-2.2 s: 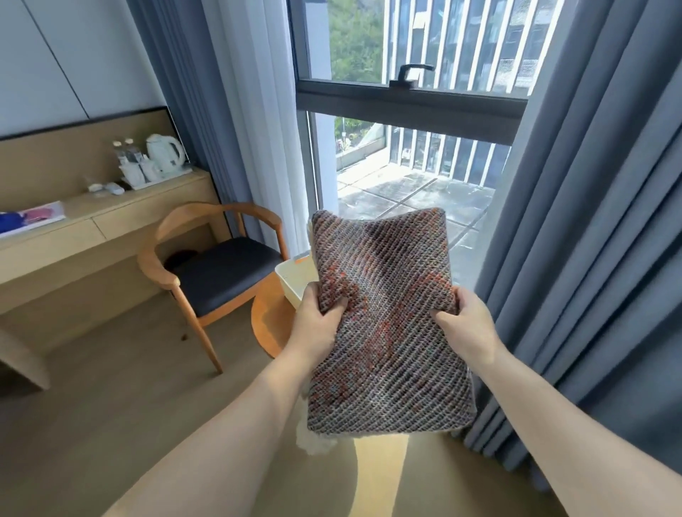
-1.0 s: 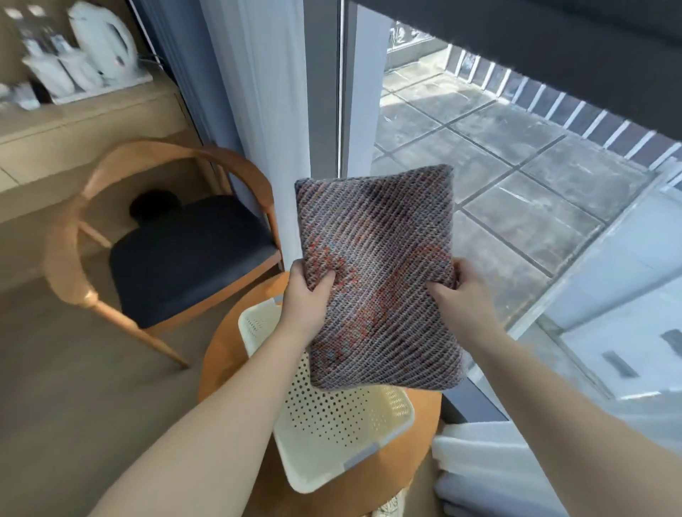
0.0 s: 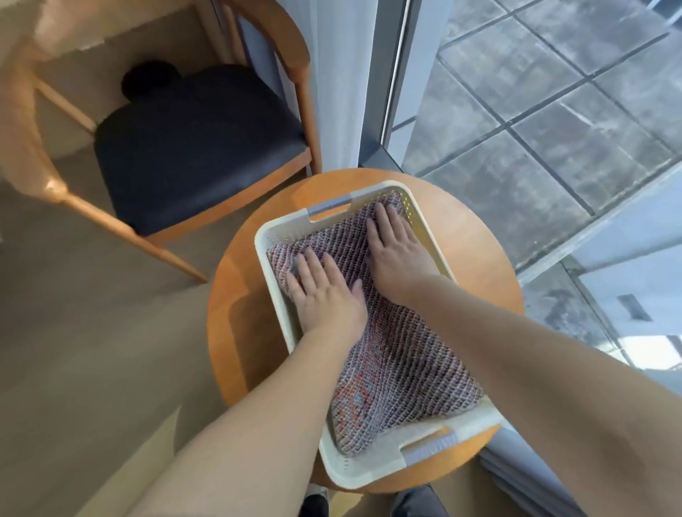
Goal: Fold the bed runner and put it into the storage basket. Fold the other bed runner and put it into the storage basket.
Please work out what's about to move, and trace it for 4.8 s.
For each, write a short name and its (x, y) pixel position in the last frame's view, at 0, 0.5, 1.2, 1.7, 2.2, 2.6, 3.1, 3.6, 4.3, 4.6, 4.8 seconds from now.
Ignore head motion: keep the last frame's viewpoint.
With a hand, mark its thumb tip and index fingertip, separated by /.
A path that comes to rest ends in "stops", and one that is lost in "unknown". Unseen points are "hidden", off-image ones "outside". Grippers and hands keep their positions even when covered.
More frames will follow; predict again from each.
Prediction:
patterned knit bed runner with tassels: (375, 325) (361, 302) (358, 340) (358, 340) (358, 340) hidden hidden hidden hidden hidden hidden
left hand: (355, 276)/(320, 249) (383, 340)/(348, 306) (337, 261)/(312, 223) unknown
right hand: (369, 251)/(371, 212) (383, 328)/(398, 284) (409, 279)/(398, 247) unknown

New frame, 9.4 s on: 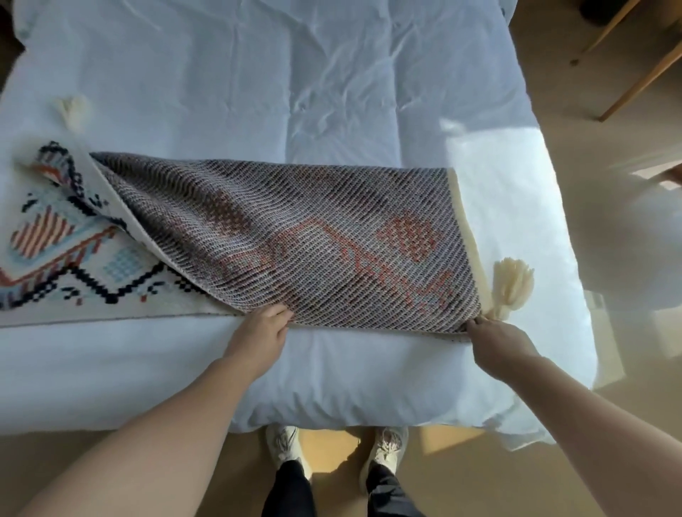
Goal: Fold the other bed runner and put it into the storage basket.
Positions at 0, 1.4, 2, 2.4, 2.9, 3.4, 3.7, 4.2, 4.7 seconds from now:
patterned knit bed runner with tassels: (261, 245) (93, 206) (114, 191) (70, 202) (115, 221) (80, 234) (106, 239) (182, 243) (200, 241)
left hand: (283, 324)/(290, 307) outside outside outside/(6, 153) outside outside outside (133, 313)/(142, 277) (252, 306)/(262, 275)
right hand: (482, 334)/(471, 331) (49, 216)/(49, 235) (79, 173)/(91, 171) (25, 205)/(23, 202) (83, 265)/(93, 242) (66, 305)/(73, 283) (90, 317)/(88, 286) (199, 319)/(227, 283) (361, 312)/(389, 290)

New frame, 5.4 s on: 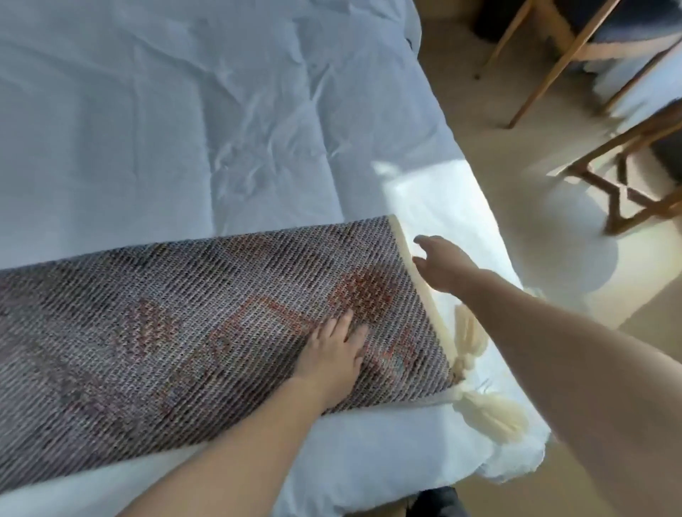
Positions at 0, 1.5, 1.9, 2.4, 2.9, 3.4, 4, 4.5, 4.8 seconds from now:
patterned knit bed runner with tassels: (170, 346) (120, 376) outside outside outside outside outside outside outside
left hand: (364, 348)/(367, 314) outside/(248, 459) outside outside outside outside outside outside (18, 401)/(13, 363)
right hand: (415, 255)/(416, 240) (315, 164)/(303, 184) (72, 198)/(53, 202) outside outside outside outside outside/(23, 265) (87, 292)/(122, 253)

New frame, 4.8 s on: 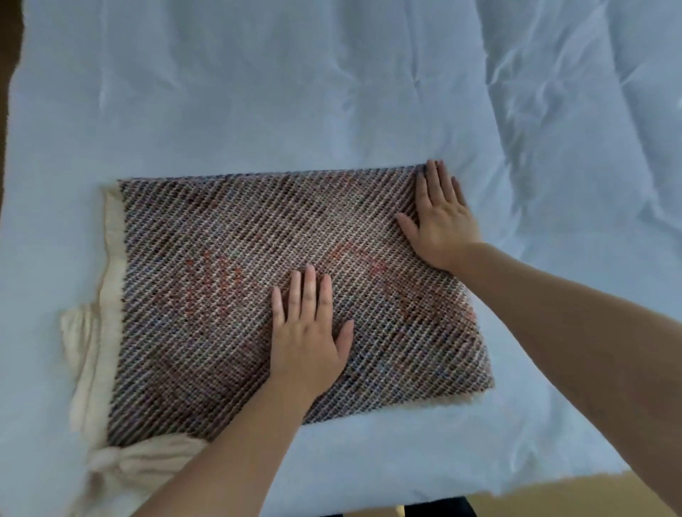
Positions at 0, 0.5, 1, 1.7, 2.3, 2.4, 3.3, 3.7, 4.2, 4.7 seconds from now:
patterned knit bed runner with tassels: (293, 293) (293, 293) (300, 298) (223, 323) (214, 318) (215, 316) (210, 305) (208, 310) (382, 497) hidden
left hand: (347, 319)/(320, 278) (399, 349)/(372, 304) (502, 339)/(485, 297) (210, 427)/(194, 375) (105, 409)/(104, 361) (108, 400)/(110, 355) (151, 285)/(122, 273) (126, 287)/(124, 267) unknown
right hand: (396, 210)/(423, 169) (435, 345)/(438, 308) (435, 179)/(434, 180) (147, 162)/(157, 124) (96, 193)/(104, 182) (85, 198)/(113, 183) (243, 336)/(287, 291) (234, 291)/(255, 275) unknown

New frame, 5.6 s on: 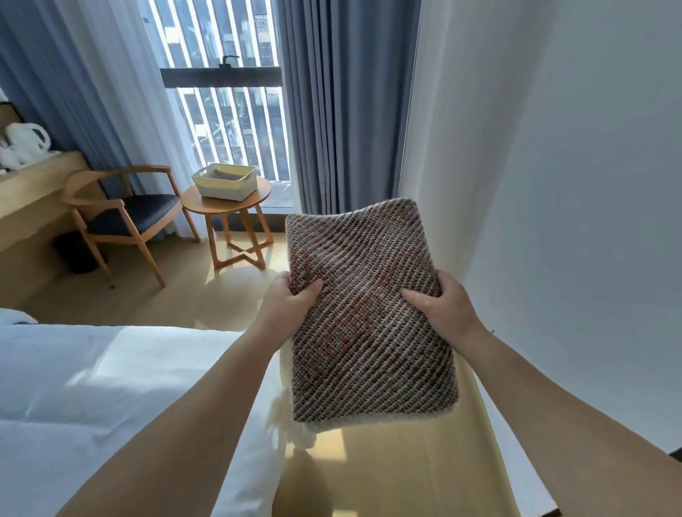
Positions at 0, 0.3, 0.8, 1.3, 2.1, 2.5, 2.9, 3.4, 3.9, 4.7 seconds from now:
patterned knit bed runner with tassels: (368, 314) (348, 262) (365, 210) (364, 178) (300, 152) (287, 146) (276, 133) (248, 127) (226, 128) (223, 155)
left hand: (322, 279)/(311, 274) (313, 231)/(306, 233) (341, 188)/(334, 190) (341, 161)/(334, 163) (282, 142)/(277, 142) (270, 135)/(264, 138) (261, 126)/(255, 128) (234, 120)/(229, 123) (212, 123)/(208, 127) (208, 152)/(204, 164)
right hand: (401, 291)/(411, 276) (374, 242)/(383, 234) (383, 195)/(387, 189) (375, 163)/(377, 160) (308, 142)/(309, 139) (292, 137)/(293, 136) (280, 127)/(279, 124) (254, 121)/(253, 119) (230, 122)/(230, 121) (223, 147)/(222, 147)

